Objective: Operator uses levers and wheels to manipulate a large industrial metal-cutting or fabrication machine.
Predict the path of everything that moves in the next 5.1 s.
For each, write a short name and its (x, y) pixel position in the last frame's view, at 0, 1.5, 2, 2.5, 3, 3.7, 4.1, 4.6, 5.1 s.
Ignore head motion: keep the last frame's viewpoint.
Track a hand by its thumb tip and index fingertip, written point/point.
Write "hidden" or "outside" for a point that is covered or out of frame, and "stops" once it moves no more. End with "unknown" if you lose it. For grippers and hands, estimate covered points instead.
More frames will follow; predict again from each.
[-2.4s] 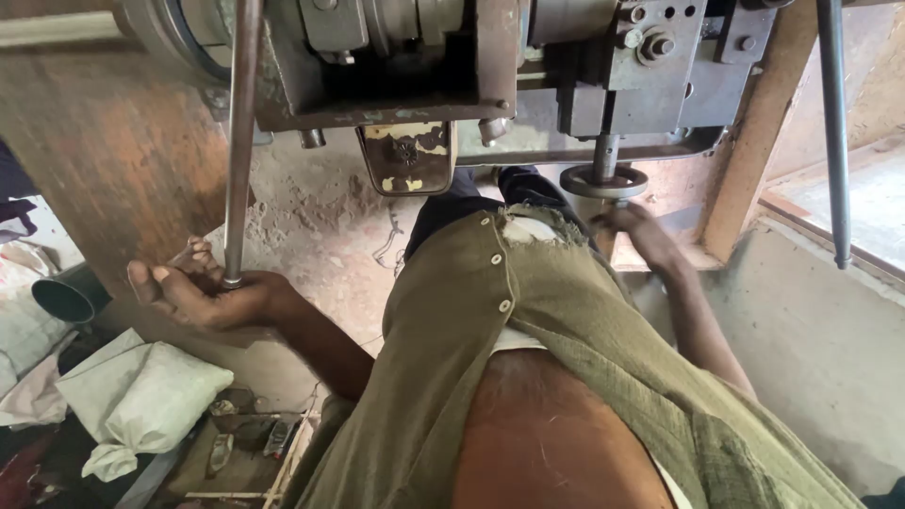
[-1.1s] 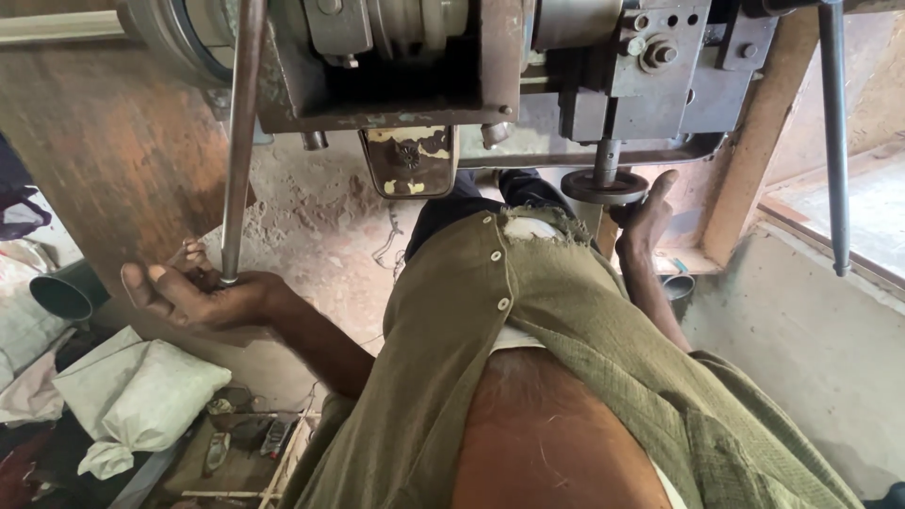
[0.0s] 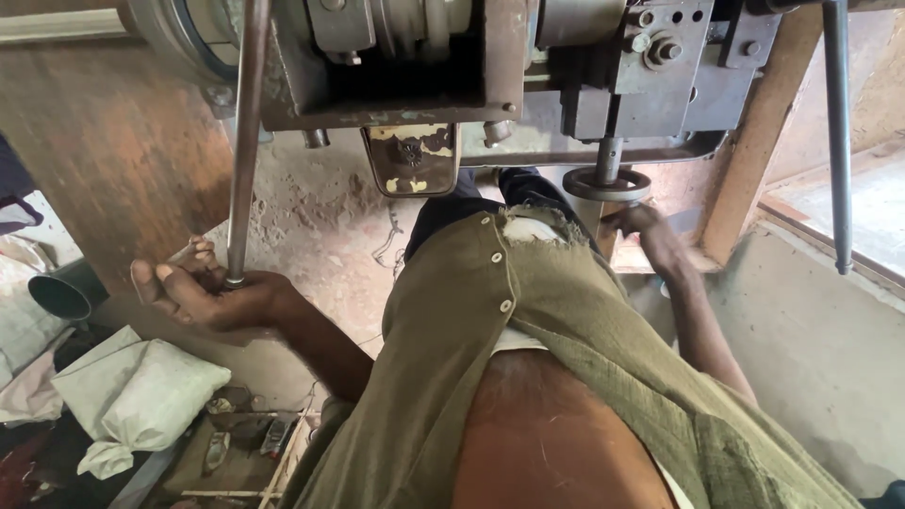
left hand: (200, 269)/(160, 272) (207, 253)/(184, 260) (182, 257)/(152, 272) (181, 259)/(156, 258) (188, 256)/(159, 285) (200, 259)/(149, 273) stops
right hand: (626, 218)/(608, 224) (681, 179)/(622, 178) (684, 175)/(619, 177) (626, 202)/(621, 211) (582, 200)/(571, 187) (638, 184)/(599, 188) (676, 180)/(619, 187) (675, 176)/(619, 184) (625, 199)/(613, 193)

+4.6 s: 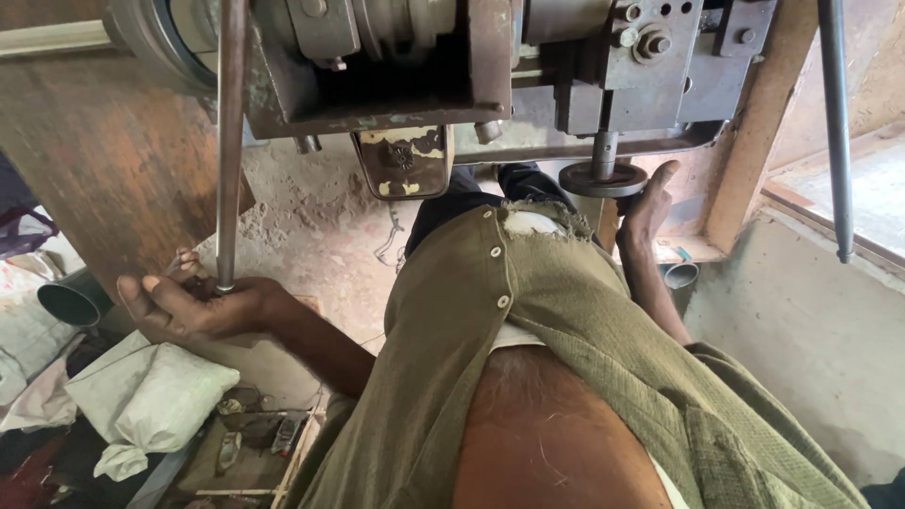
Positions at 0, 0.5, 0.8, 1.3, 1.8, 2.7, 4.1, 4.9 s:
left hand: (201, 263)/(150, 283) (198, 261)/(151, 280) (216, 268)/(176, 285) (191, 264)/(151, 274) (211, 263)/(157, 279) (212, 257)/(165, 272) (169, 260)/(187, 252) (192, 258)/(174, 258)
right hand: (678, 168)/(622, 178) (627, 192)/(616, 187) (580, 192)/(580, 188) (621, 194)/(610, 185) (673, 173)/(627, 173) (608, 182)/(591, 188) (586, 206)/(581, 193) (672, 176)/(621, 183)

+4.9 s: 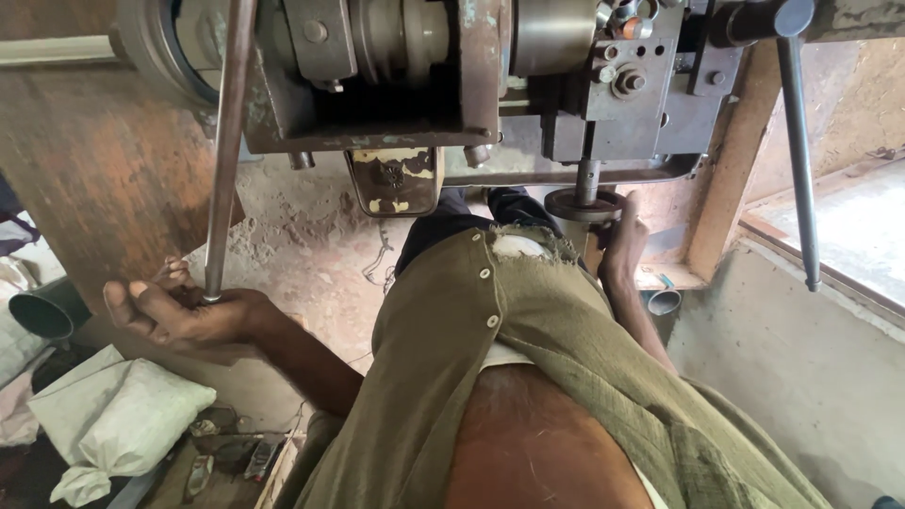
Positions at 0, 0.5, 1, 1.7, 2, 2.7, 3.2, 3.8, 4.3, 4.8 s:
long steel lever: (226, 156) (225, 162) (214, 158) (226, 158) (224, 158) (226, 158) (244, 164) (217, 163) stops
left hand: (177, 275)/(156, 276) (174, 282)/(139, 296) (154, 281)/(125, 299) (185, 277)/(139, 290) (184, 276)/(131, 290) (182, 276)/(137, 289) (193, 284)/(167, 293) (141, 294)/(137, 270) (169, 283)/(130, 289) (188, 282)/(134, 292)
right hand: (647, 195)/(600, 202) (600, 236)/(584, 242) (546, 216)/(541, 206) (640, 199)/(601, 195) (656, 192)/(601, 193) (532, 207)/(542, 212) (556, 217)/(555, 205) (588, 211)/(585, 192) (646, 195)/(600, 196) (653, 192)/(601, 194)

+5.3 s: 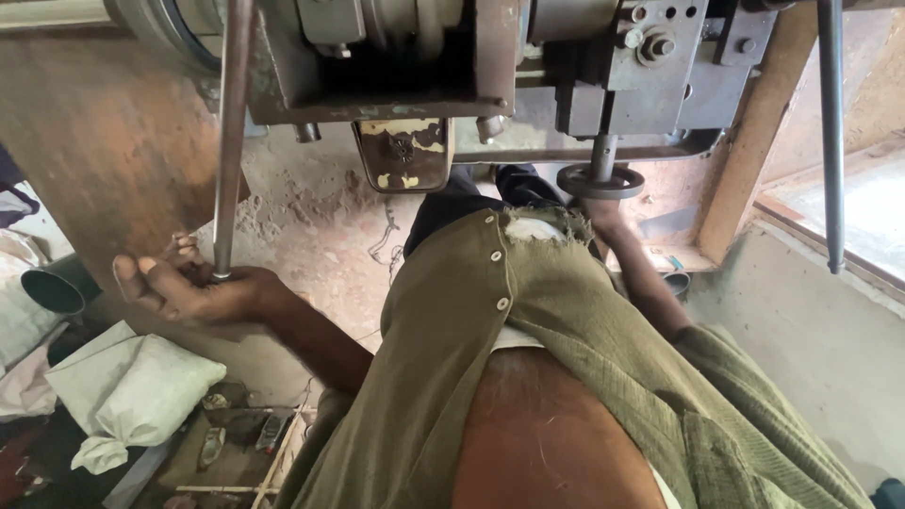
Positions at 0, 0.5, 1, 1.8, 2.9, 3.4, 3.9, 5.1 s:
long steel lever: (229, 137) (258, 145) (235, 136) (233, 133) (244, 135) (224, 129) (230, 132) (238, 133)
left hand: (178, 244)/(156, 252) (212, 259)/(176, 268) (173, 243)/(152, 251) (194, 250)/(168, 248) (182, 270)/(170, 253) (192, 247)/(140, 260) (192, 251)/(152, 248) (184, 253)/(150, 254)
right hand: (575, 183)/(570, 187) (597, 196)/(585, 180) (615, 182)/(612, 171) (681, 171)/(623, 171) (577, 189)/(560, 183) (622, 195)/(615, 181) (672, 172)/(622, 184) (607, 215)/(588, 212)

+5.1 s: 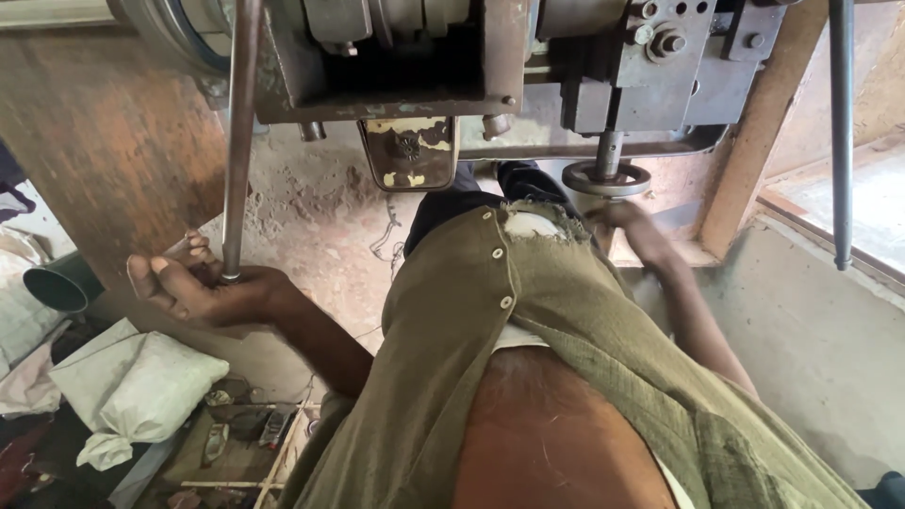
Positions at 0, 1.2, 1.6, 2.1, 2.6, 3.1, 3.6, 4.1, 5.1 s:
left hand: (186, 259)/(152, 260) (198, 256)/(161, 254) (187, 262)/(168, 252) (169, 270)/(163, 250) (200, 249)/(165, 262) (184, 271)/(143, 259) (193, 258)/(166, 249) (203, 258)/(160, 246) (195, 247)/(162, 262)
right hand: (606, 216)/(587, 213) (667, 173)/(623, 169) (684, 173)/(626, 170) (584, 186)/(581, 173) (579, 194)/(573, 195) (610, 201)/(599, 192) (659, 178)/(623, 175) (687, 174)/(628, 172) (559, 193)/(562, 181)

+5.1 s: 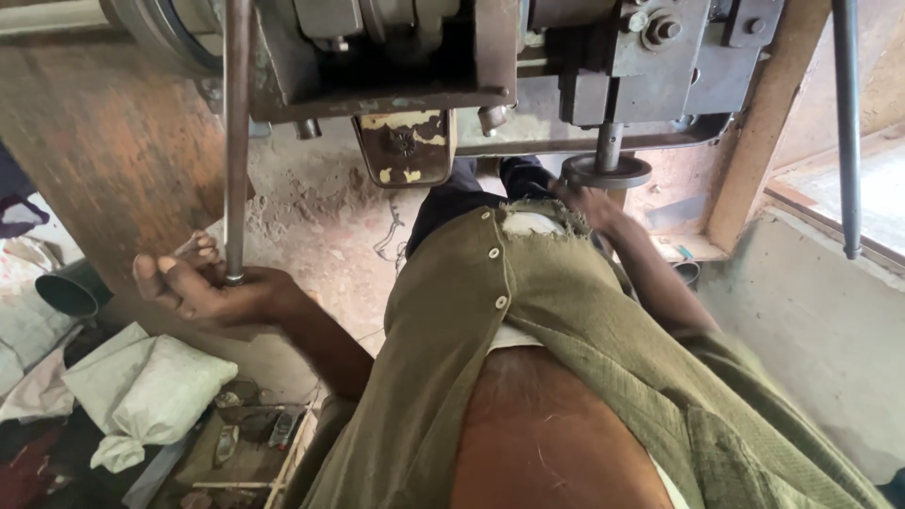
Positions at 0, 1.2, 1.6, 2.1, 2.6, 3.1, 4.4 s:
left hand: (198, 249)/(166, 264) (204, 263)/(152, 276) (180, 268)/(158, 257) (187, 261)/(154, 269) (202, 260)/(189, 255) (184, 267)/(158, 251) (171, 277)/(159, 253)
right hand: (564, 187)/(567, 175) (686, 165)/(628, 165) (687, 162)/(628, 164) (553, 176)/(563, 171) (591, 189)/(583, 169) (627, 189)/(614, 185) (689, 165)/(633, 167)

